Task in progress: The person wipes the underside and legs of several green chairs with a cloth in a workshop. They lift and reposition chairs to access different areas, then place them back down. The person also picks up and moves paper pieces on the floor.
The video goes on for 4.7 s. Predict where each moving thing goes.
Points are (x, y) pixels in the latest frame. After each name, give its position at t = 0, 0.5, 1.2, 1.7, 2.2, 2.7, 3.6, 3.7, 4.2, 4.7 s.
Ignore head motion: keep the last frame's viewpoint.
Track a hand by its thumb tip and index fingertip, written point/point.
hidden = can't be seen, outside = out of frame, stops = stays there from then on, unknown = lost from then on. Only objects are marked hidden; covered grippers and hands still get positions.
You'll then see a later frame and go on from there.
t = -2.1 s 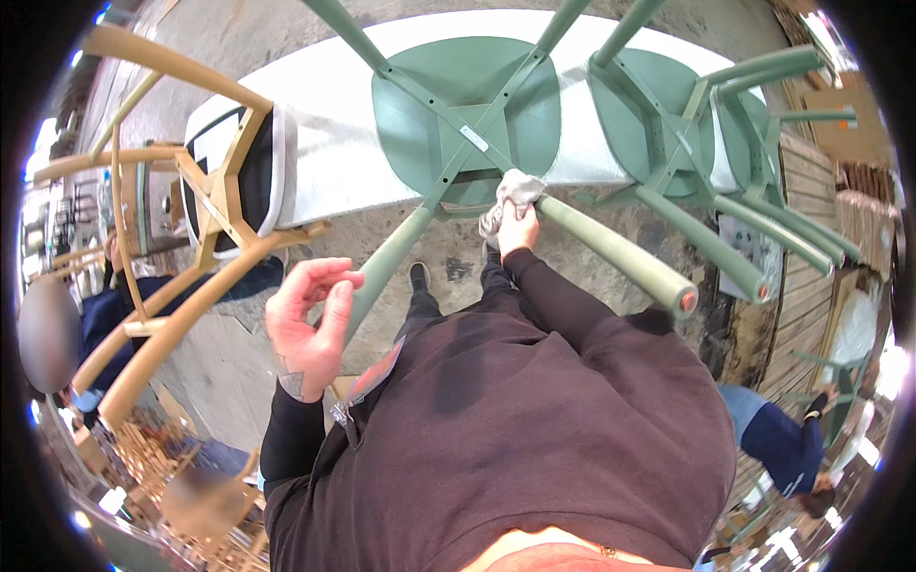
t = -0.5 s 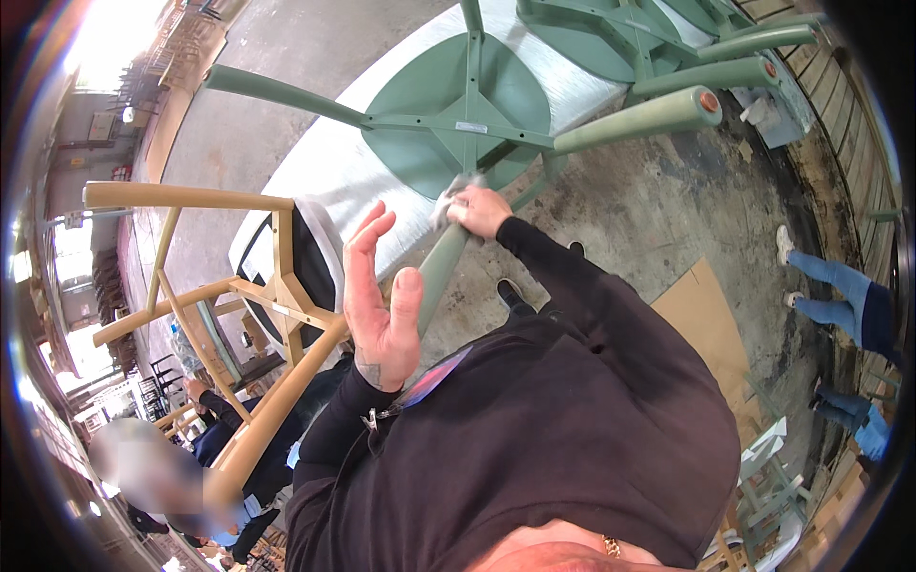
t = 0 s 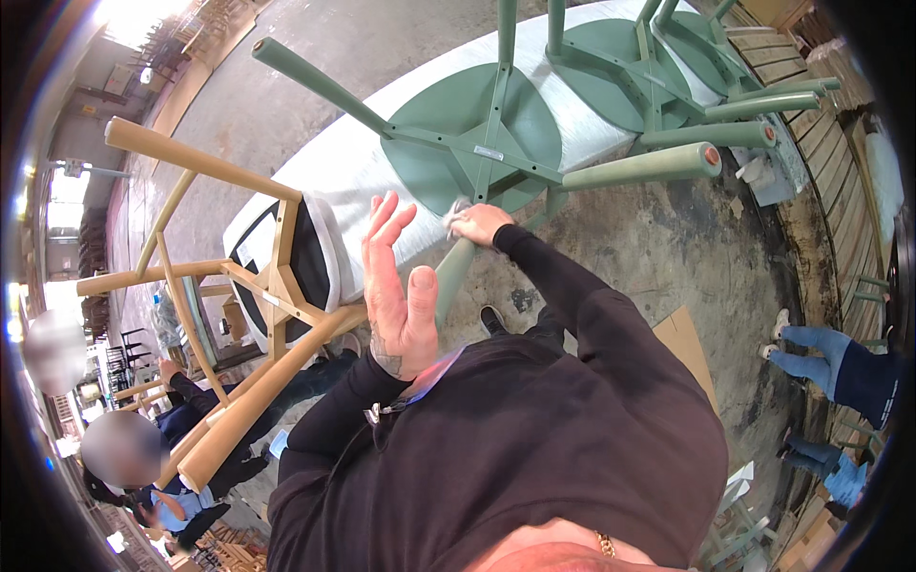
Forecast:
grey wiping cloth: (458, 214) (469, 222) (486, 66) (484, 67) (464, 211) (480, 160) (383, 140) (399, 145) (576, 150) (470, 158)
left hand: (430, 269)/(405, 209) (438, 269)/(412, 226) (416, 288)/(392, 267) (417, 293)/(396, 272) (420, 285)/(400, 264) (436, 286)/(416, 260) (417, 289)/(396, 261) (418, 290)/(395, 262) (408, 267)/(389, 247) (435, 265)/(421, 246)
right hand: (451, 230)/(451, 228) (473, 231)/(477, 224) (491, 79)/(492, 72) (489, 88)/(493, 82) (491, 229)/(482, 218) (500, 178)/(486, 169) (399, 152)/(387, 146) (426, 156)/(413, 152) (554, 161)/(548, 164) (481, 170)/(479, 165)

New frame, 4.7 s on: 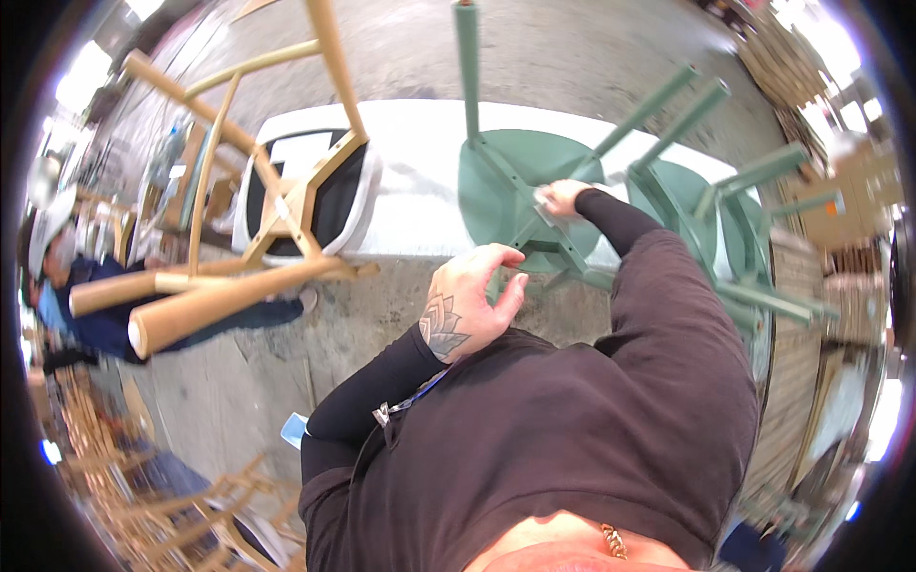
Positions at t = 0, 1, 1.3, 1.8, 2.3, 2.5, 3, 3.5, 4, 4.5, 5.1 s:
grey wiping cloth: (548, 204) (564, 319) (606, 356) (650, 209) stops
green chair: (747, 240) (747, 240) (747, 240) (747, 240) (747, 240) (747, 240) (769, 249) (785, 261) (779, 230) (840, 253) (868, 297)
left hand: (513, 281)/(512, 258) (567, 387)/(583, 345) (621, 359)/(624, 349) (687, 250)/(669, 223) (755, 355)/(763, 323) (798, 329)/(804, 304) (828, 293)/(829, 287) (862, 296)/(864, 273) (766, 333)/(749, 329) unknown
right hand: (551, 221)/(551, 215) (600, 315)/(585, 306) (652, 380)/(631, 359) (693, 451)/(685, 444) (723, 440)/(717, 438) (737, 429)/(731, 427) (794, 328)/(807, 305) (819, 284)/(817, 285) (850, 271)/(849, 272) (872, 296)/(871, 297) (848, 327)/(852, 320)

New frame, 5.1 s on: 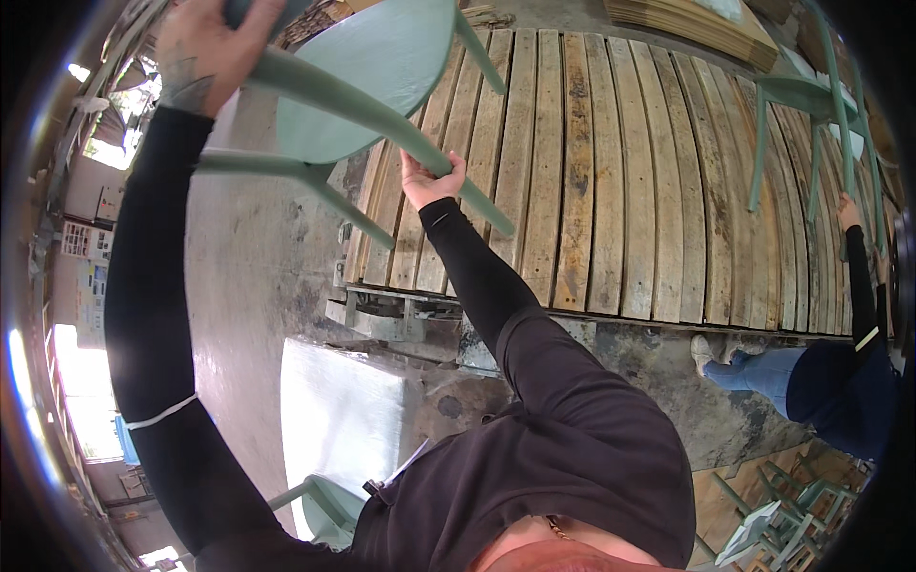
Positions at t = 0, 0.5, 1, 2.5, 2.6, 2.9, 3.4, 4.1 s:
green chair: (332, 512) (332, 512) (332, 512) (354, 523) (356, 524) (349, 531) (344, 453) (347, 435)
green chair: (365, 79) (408, 57) (411, 67) stops
left hand: outside outside (467, 385)/(462, 390) outside outside outside (388, 559)/(400, 549) outside
right hand: (455, 150)/(432, 138) (489, 132)/(456, 125) (538, 303)/(550, 318) (387, 552)/(402, 549) (390, 554)/(401, 550) (388, 544)/(395, 543) (395, 443)/(407, 450) (512, 424)/(511, 412)

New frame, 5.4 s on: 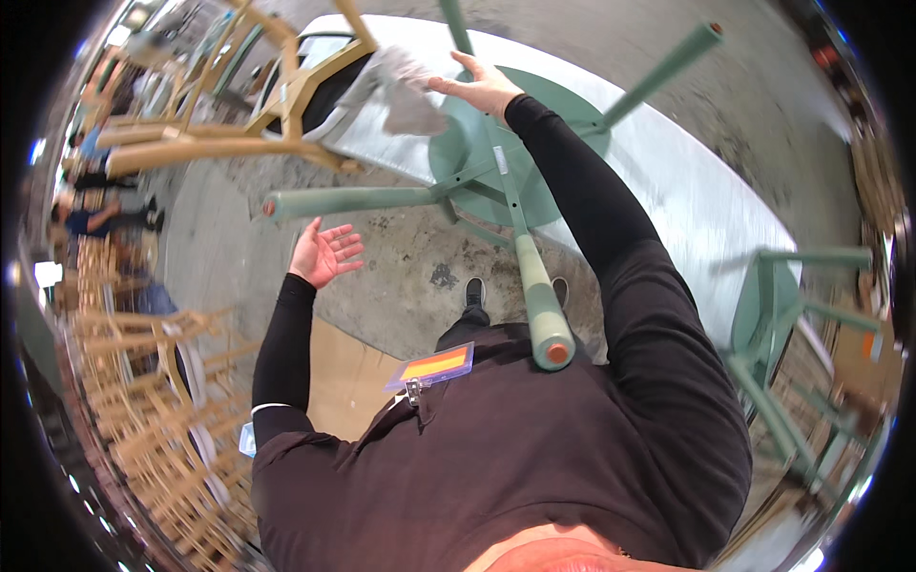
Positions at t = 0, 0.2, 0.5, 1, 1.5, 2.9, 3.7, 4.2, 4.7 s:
grey wiping cloth: (405, 92) (383, 112) stops
green chair: (508, 154) (508, 154) (512, 154) (623, 223) (706, 269) hidden hidden hidden hidden
left hand: (322, 218)/(352, 226) (336, 183)/(371, 212) (358, 190)/(371, 212) (528, 308)/(531, 318) (655, 328)/(647, 336) (459, 524)/(468, 523) (466, 553)/(466, 557) (446, 571)/(451, 569) (452, 555)/(466, 560)
right hand: (441, 87)/(461, 58) (532, 180)/(551, 183) (510, 242)/(508, 251) (650, 327)/(641, 328) (709, 352)/(699, 353) (389, 308)/(391, 299) (334, 481)/(336, 474) (368, 536)/(363, 527) (388, 545)/(377, 538)

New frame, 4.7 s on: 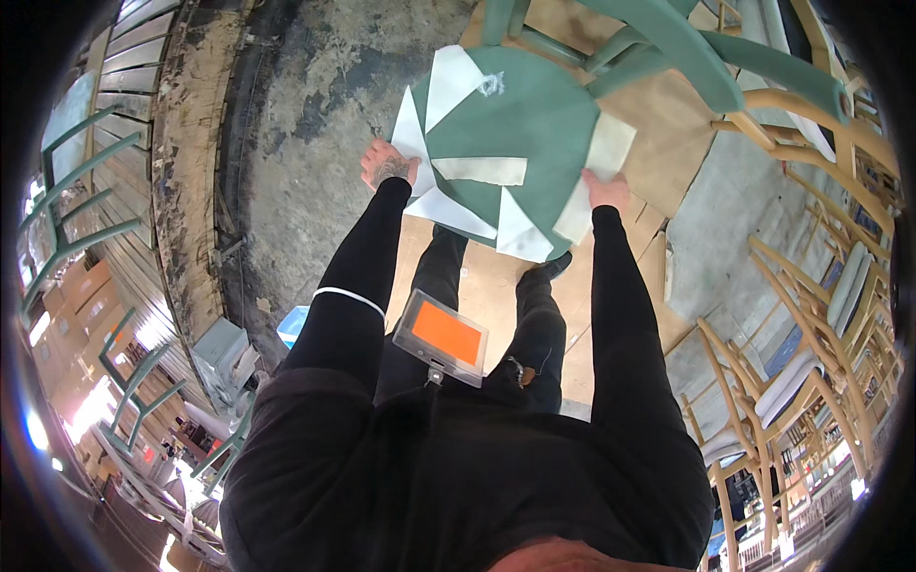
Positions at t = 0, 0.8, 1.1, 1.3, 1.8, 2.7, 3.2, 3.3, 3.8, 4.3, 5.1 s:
bunch of white paper pieces: (484, 169) (466, 139) (464, 177) (468, 171) (472, 101) (525, 239) (662, 453) (654, 471) (683, 483) (630, 522) (714, 474)
left hand: (417, 160)/(381, 148) (382, 123)/(378, 114) (433, 172)/(433, 156) (439, 164)/(432, 144) (447, 92)/(430, 78) (542, 260)/(543, 197) (669, 459)/(680, 442) (666, 475)/(678, 460) (704, 439)/(696, 430) (699, 402)/(698, 399) (697, 434)/(694, 428)
right hand: (588, 167)/(616, 175) (519, 162)/(536, 145) (511, 248)/(526, 224) (508, 244)/(524, 219) (481, 92)/(507, 87) (543, 272)/(568, 228) (661, 483)/(681, 459) (655, 494)/(672, 475) (681, 495)/(687, 482) (627, 527)/(629, 521) (715, 478)/(713, 476)

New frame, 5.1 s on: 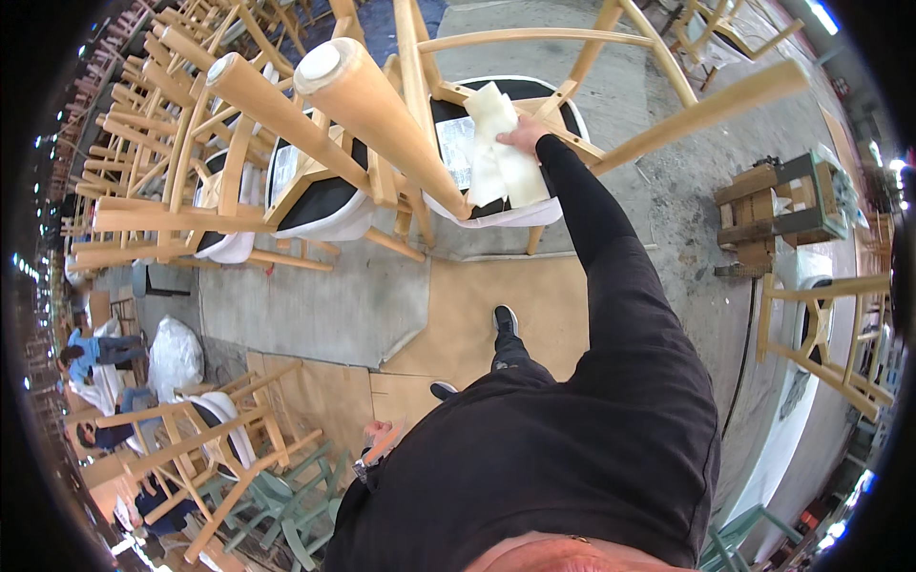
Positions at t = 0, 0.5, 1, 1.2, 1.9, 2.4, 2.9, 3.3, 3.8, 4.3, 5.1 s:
green chair: (359, 526) (359, 526) (359, 526) (359, 526) (359, 526) (359, 526) (364, 523) (371, 512) (396, 534) (426, 543) (456, 523)
bunch of white paper pieces: (499, 146) (481, 139) (470, 126) (462, 177) hidden hidden hidden hidden hidden hidden hidden
left hand: (394, 411)/(392, 420) (406, 378)/(404, 384) (413, 409)/(411, 415) (420, 445)/(419, 451) (439, 517)/(450, 520) (432, 528)/(449, 525) (451, 522)/(455, 518) (427, 521)/(428, 517) (422, 523)/(424, 515) outside outside/(491, 569)
right hand: (500, 138)/(512, 124) (481, 121)/(494, 114) (478, 116)/(489, 100) (478, 127)/(494, 108) (427, 341)/(435, 330) (326, 444)/(327, 436) (298, 531)/(285, 528) (300, 527)/(291, 521) (346, 560)/(343, 557) outside (415, 562)/(420, 555)

